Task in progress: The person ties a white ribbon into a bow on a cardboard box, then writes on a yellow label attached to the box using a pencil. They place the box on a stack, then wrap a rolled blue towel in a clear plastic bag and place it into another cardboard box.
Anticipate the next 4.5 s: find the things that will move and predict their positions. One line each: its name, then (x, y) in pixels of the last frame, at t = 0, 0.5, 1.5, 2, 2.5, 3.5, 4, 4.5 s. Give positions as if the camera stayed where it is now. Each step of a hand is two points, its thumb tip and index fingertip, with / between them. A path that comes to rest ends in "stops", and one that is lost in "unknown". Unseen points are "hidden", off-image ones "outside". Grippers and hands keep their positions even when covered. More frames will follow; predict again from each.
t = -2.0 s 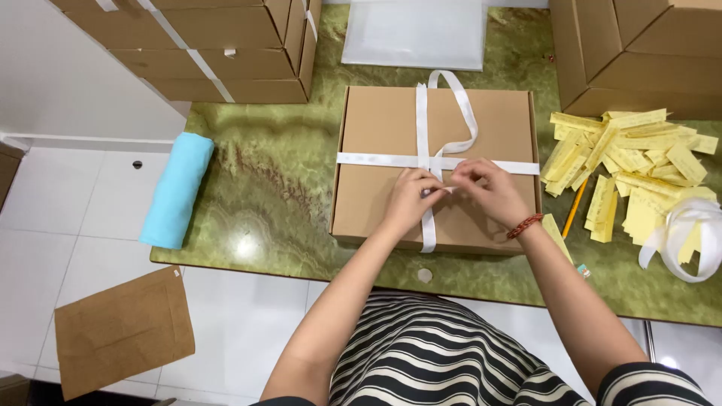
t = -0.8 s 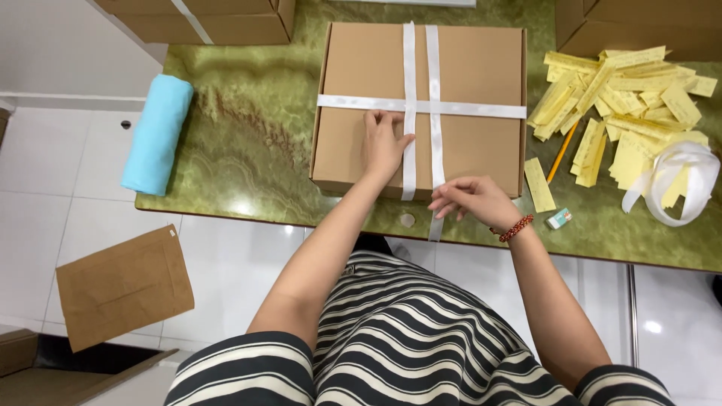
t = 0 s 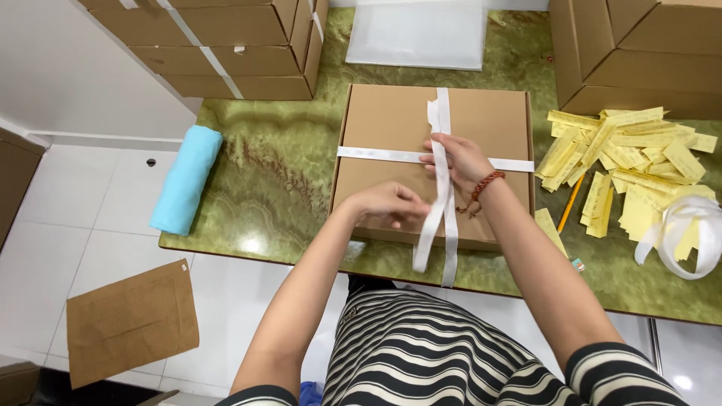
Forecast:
left hand: (429, 211)/(427, 211) (416, 167)/(418, 167) (424, 181)/(428, 174) (429, 154)/(425, 143) (448, 86)/(440, 82) (450, 156)/(440, 159) (448, 171)/(448, 171) (449, 166)/(444, 169)
right hand: (433, 136)/(429, 136) (447, 202)/(430, 202) (441, 195)/(420, 195) (429, 181)/(416, 181) (432, 138)/(438, 133) (426, 126)/(427, 128) (421, 122)/(425, 124) (422, 120)/(424, 120)

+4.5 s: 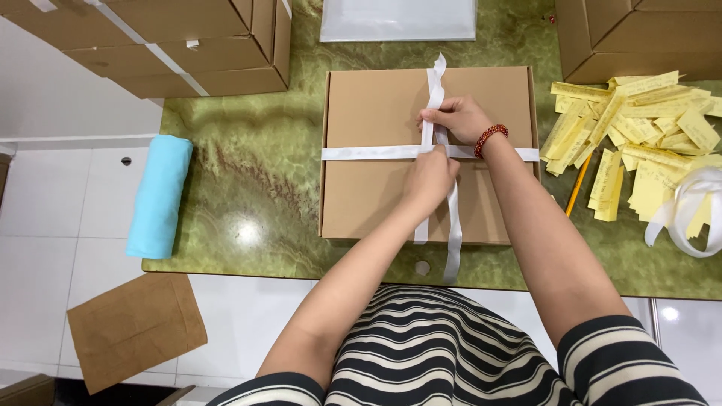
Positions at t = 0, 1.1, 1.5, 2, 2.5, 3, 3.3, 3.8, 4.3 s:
white ribbon: (434, 147) (430, 144) (432, 154) (439, 175) (438, 172) (437, 173) (433, 167) (438, 171) (438, 166)
left hand: (449, 163)/(443, 165) (432, 159)/(429, 157) (418, 159)/(435, 154) (427, 178)/(429, 176) (426, 173)/(429, 175) (421, 174)/(434, 179) (417, 171)/(430, 151) (411, 177)/(407, 185) (441, 121)/(441, 140)
right hand: (415, 115)/(418, 113) (438, 88)/(428, 98) (467, 113)/(458, 131) (499, 194)/(503, 207) (461, 192)/(470, 181) (471, 175)/(470, 196) (472, 181)/(468, 193) (486, 181)/(475, 190) (479, 137)/(470, 149)

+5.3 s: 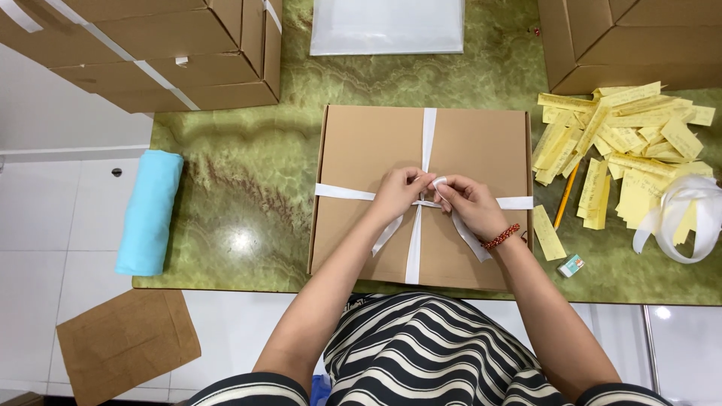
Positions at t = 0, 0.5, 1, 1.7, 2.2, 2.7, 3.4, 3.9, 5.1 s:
yellow paper label: hidden hidden (489, 165) outside hidden hidden hidden hidden hidden
left hand: (432, 175)/(432, 188) (432, 184)/(438, 176) (444, 195)/(448, 179) (444, 191)/(447, 179) (438, 191)/(441, 179) (434, 214)/(441, 210) (432, 208)/(439, 203) (427, 213)/(428, 209) (447, 213)/(452, 203)
right hand: (440, 186)/(432, 186) (434, 190)/(424, 182) (437, 194)/(421, 188) (435, 197)/(444, 180) (440, 202)/(449, 186) (440, 208)/(436, 197) (442, 201)/(438, 192) (449, 201)/(448, 197) (431, 172)/(426, 160)

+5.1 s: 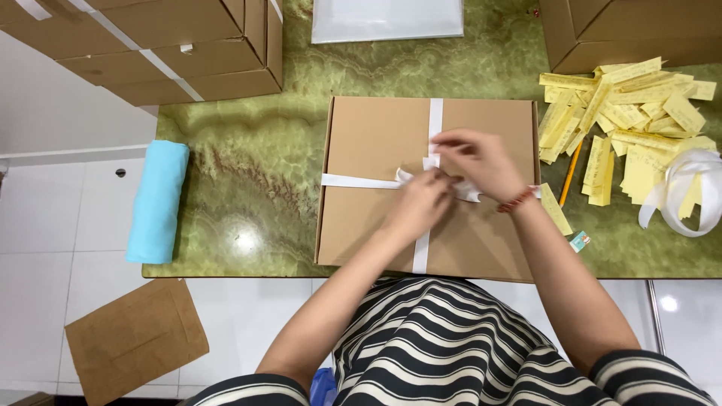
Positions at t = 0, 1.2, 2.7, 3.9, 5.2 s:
white ribbon: (434, 175) (432, 190) (437, 188) (435, 187) (422, 170)
left hand: (453, 194)/(457, 183) (407, 207)/(409, 207) (441, 172)/(442, 175) (427, 159)/(432, 157) (523, 195)/(528, 177)
right hand: (436, 152)/(431, 140) (465, 170)/(464, 168) (442, 207)/(443, 204) (485, 189)/(479, 180) (623, 203)/(639, 203)

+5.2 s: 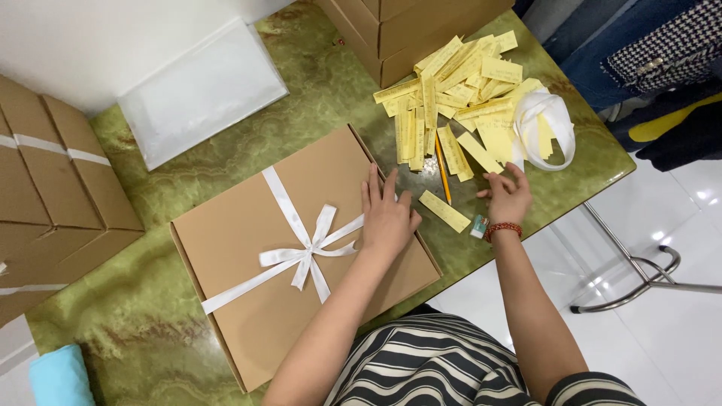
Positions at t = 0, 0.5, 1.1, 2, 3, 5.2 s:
yellow paper label: hidden (425, 173) (343, 179) (316, 187) (313, 189) (316, 183)
yellow pencil: (442, 169) (442, 169) (438, 159) (447, 163) (343, 162) (350, 166)
left hand: (410, 216)/(406, 197) (424, 172)/(392, 131) (333, 185)/(331, 175) (304, 199)/(299, 193) (294, 212)/(258, 184) unknown
right hand: (494, 174)/(506, 166) (451, 189)/(452, 162) (433, 184)/(445, 180) (455, 179)/(451, 184) (298, 189)/(297, 184) (308, 192)/(303, 187)

